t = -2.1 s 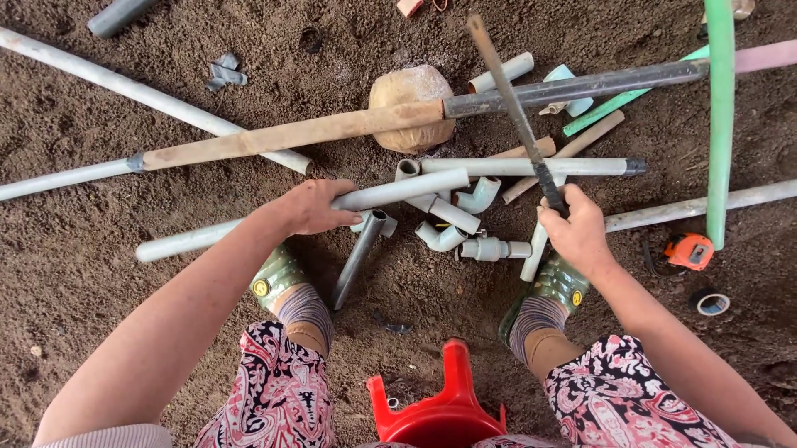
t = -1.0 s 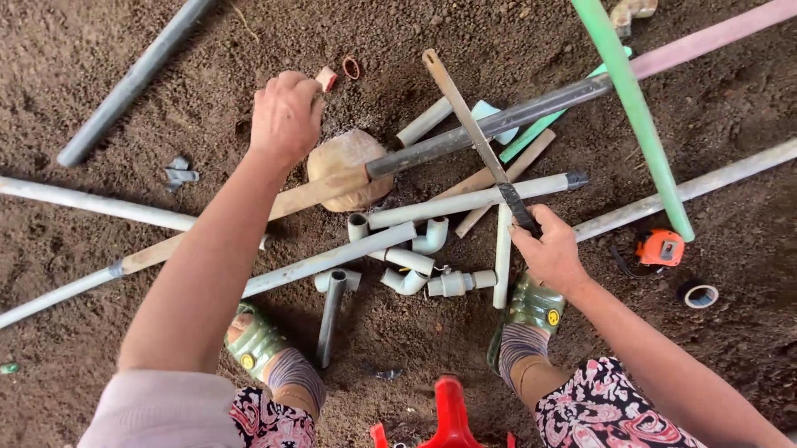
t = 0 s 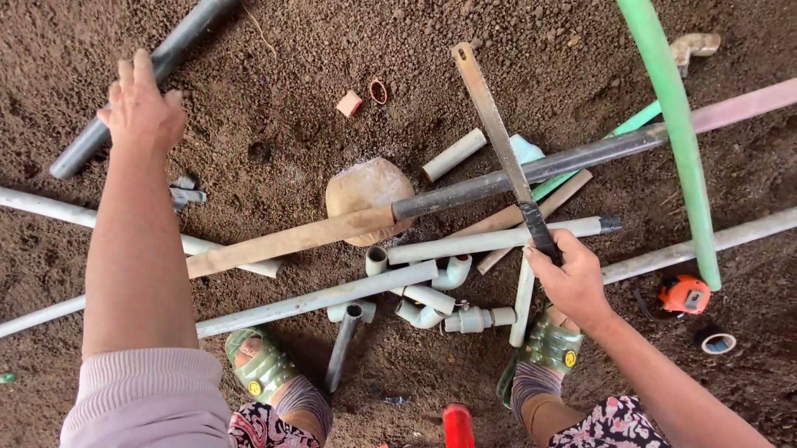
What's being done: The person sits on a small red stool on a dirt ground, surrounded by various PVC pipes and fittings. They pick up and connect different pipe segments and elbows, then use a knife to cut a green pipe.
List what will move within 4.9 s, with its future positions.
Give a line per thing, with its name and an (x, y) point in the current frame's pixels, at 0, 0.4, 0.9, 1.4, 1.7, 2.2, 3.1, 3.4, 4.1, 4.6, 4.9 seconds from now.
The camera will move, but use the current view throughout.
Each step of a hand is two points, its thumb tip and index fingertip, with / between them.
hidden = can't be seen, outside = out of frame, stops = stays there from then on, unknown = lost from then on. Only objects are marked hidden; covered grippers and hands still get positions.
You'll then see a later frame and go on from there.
saw-blade knife with black handle: (503, 149) (508, 152) (546, 157) outside hidden outside (347, 424) (369, 406) (521, 435) (531, 429) outside
dark gray PVC pipe: (152, 75) (175, 114) (140, 39) outside outside (275, 289) (294, 405) (284, 392) (209, 411) (247, 344) (281, 337)
left hand: (175, 96)/(141, 52) (197, 114)/(175, 96) (146, 61)/(107, 33) unknown
right hand: (530, 253)/(534, 255) (535, 255)/(538, 257) (580, 282)/(586, 284) outside outside outside outside outside outside outside outside

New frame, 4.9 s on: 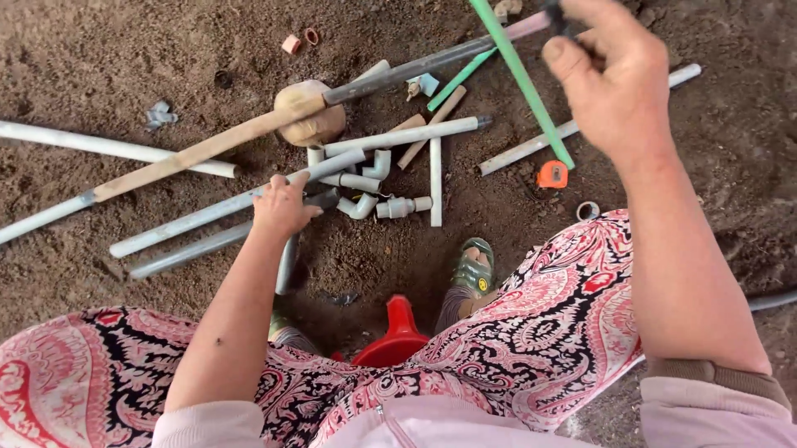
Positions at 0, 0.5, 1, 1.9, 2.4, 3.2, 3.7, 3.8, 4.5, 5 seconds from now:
saw-blade knife with black handle: (553, 12) (347, 185) (354, 230) stops
dark gray PVC pipe: (234, 234) (334, 334) stops
long curved green pipe: (517, 68) (517, 68) (517, 68) (517, 57) (379, 50) (404, 74) (421, 90) (418, 90) (345, 85) (326, 118)
left hand: (321, 210)/(306, 180) (301, 200)/(294, 149) (287, 204)/(277, 160) (287, 182)/(277, 144) (287, 152)/(258, 93) (334, 150)/(301, 142) (341, 141)/(315, 143) (337, 132)/(315, 136) (307, 26)/(300, 9) outside/(222, 23)
right hand: (547, 53)/(555, 8) (411, 200)/(405, 187) (441, 137)/(437, 129) (514, 74)/(510, 63) (393, 41)/(377, 57) (412, 100)/(399, 77) (393, 109)/(402, 104) (393, 108)/(399, 102) (329, 104)/(342, 100) (313, 141)/(322, 143)

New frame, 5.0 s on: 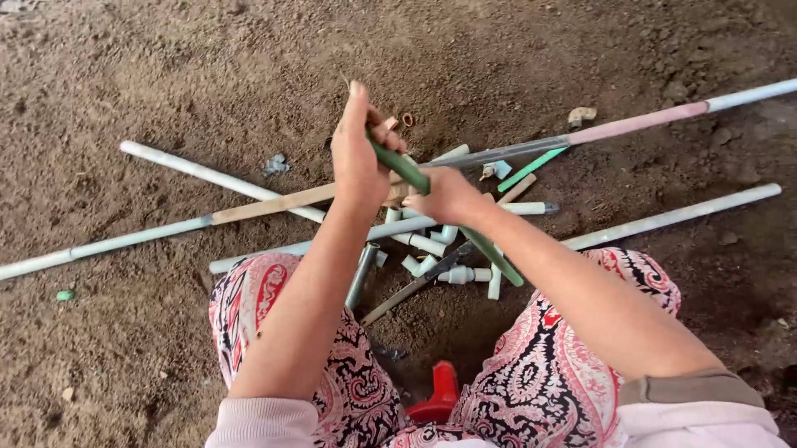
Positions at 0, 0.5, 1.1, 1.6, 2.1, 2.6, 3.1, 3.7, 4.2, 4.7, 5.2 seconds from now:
long curved green pipe: (430, 189) (417, 184) (422, 190) (425, 191) (409, 180) (420, 178) (423, 177) (422, 181) (416, 181) (397, 156) (352, 128)
left hand: (355, 86)/(375, 120) (341, 100)/(349, 135) (317, 91)/(326, 129) (319, 94)/(325, 128) (320, 85)/(324, 121) (320, 107)/(328, 136) (323, 102)/(328, 128) (329, 106)/(335, 136) (298, 90)/(312, 113) (251, 70)/(276, 88) (249, 71)/(280, 95)
right hand: (405, 202)/(411, 205) (398, 193)/(394, 198) (384, 209)/(393, 208) (405, 201)/(403, 204) (370, 195)/(377, 197) (385, 185)/(385, 190) (383, 189)/(379, 189) (358, 179)/(354, 172) (384, 192)/(389, 197) (401, 189)/(414, 186) (435, 177)/(441, 173)

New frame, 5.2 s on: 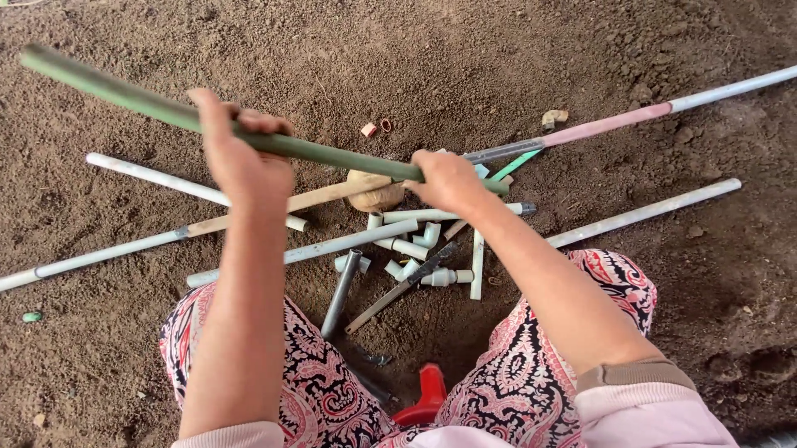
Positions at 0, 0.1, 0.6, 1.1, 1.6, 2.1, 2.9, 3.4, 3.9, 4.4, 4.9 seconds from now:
long curved green pipe: (305, 151) (297, 150) (258, 138) (236, 121) (241, 126) (289, 131) (350, 191) (287, 234) stops
left hand: (201, 93)/(236, 115) (194, 101)/(229, 118) (207, 91)/(249, 111) (333, 116)/(328, 121) (334, 116)/(326, 111) (302, 114)/(303, 124) (332, 184)/(317, 155) (379, 182)/(359, 162) (406, 270)/(398, 232) (381, 319)/(392, 277) (406, 355)/(412, 308)
right hand: (406, 185)/(411, 181) (415, 180)/(420, 173) (407, 195)/(409, 188) (434, 168)/(446, 155) (471, 91)/(473, 106) (528, 69)/(517, 91) (480, 137)/(475, 152) (399, 219)/(419, 203) (434, 239)/(427, 216) (595, 170)/(605, 162) (545, 160)/(552, 149)

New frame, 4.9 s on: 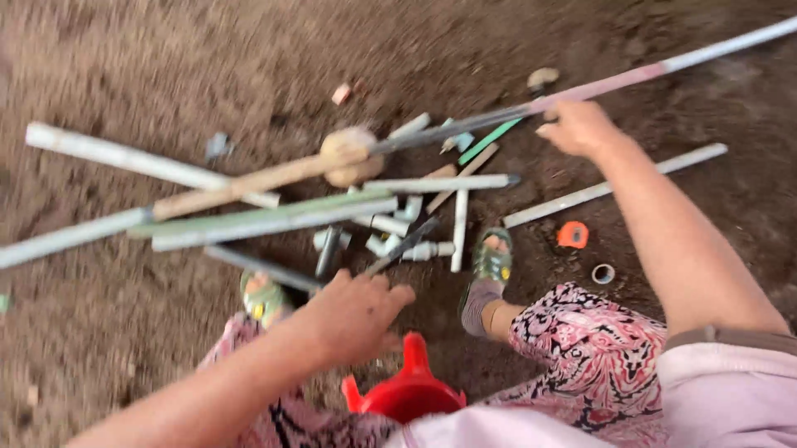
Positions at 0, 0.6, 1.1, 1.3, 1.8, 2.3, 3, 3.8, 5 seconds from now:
long light gray PVC pipe: (276, 224) (276, 224) (276, 224) (276, 224) (276, 224) (276, 224) (276, 224) (284, 213) (263, 212)
long curved green pipe: (261, 214) (261, 214) (261, 214) (261, 214) (261, 214) (261, 214) (261, 214) (260, 207) (243, 210)
tan hose joined to pale blue pipe: (243, 185) (231, 183) (252, 188) (249, 185) (245, 177) (250, 178) (217, 172) (207, 153) (207, 153)
white pipe with dark threaded tip: (441, 183) (441, 183) (441, 183) (441, 183) (441, 183) (441, 183) (441, 183) (421, 162) (447, 95)
left hand: (400, 352)/(404, 303) (273, 189)/(265, 181) (225, 203)/(232, 190) (223, 195)/(228, 188) (220, 184)/(227, 177) (208, 197)/(216, 184) (237, 178)/(230, 164) (297, 218)/(294, 205) (269, 230)/(266, 200)
right hand: (538, 131)/(545, 118) (479, 94)/(484, 71) (511, 134)/(519, 114) (511, 135)/(520, 122) (504, 139)/(516, 128) (523, 136)/(531, 127) (466, 135)/(464, 122) (441, 194)/(434, 181) (439, 149)/(438, 141)

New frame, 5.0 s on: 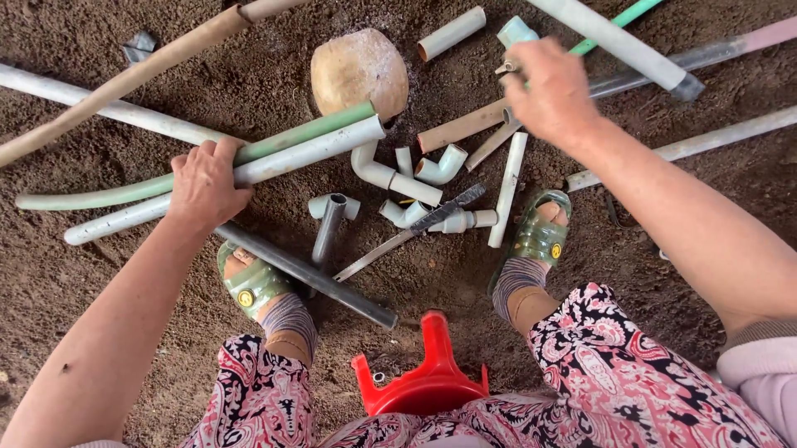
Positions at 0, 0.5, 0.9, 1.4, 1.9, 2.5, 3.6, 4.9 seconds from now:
long light gray PVC pipe: (237, 177) (238, 178) (227, 194) (221, 202) (227, 204) (135, 199) stops
long curved green pipe: (205, 173) (206, 173) (193, 186) (186, 194) (159, 206) (153, 173) (165, 175) (199, 163)
gray elbow fitting with short pipe: (391, 179) (393, 181) (406, 133) (415, 120) stops
short white PVC pipe: (508, 189) (508, 189) (508, 189) (509, 190) (510, 174) (449, 151) (497, 138) (500, 128)
left hand: (249, 193)/(239, 147) (252, 191)/(238, 149) (241, 208)/(229, 160) (238, 218)/(224, 177) (251, 223)/(229, 172) (373, 196)/(367, 153) (255, 171)/(244, 164) (243, 159)/(242, 148)
right hand: (507, 83)/(506, 69) (429, 206)/(431, 173) (446, 97)/(442, 77) (500, 155)/(533, 167) (511, 164)/(503, 141) (483, 135)/(466, 103) (518, 121)/(517, 110) (522, 131)/(524, 112)

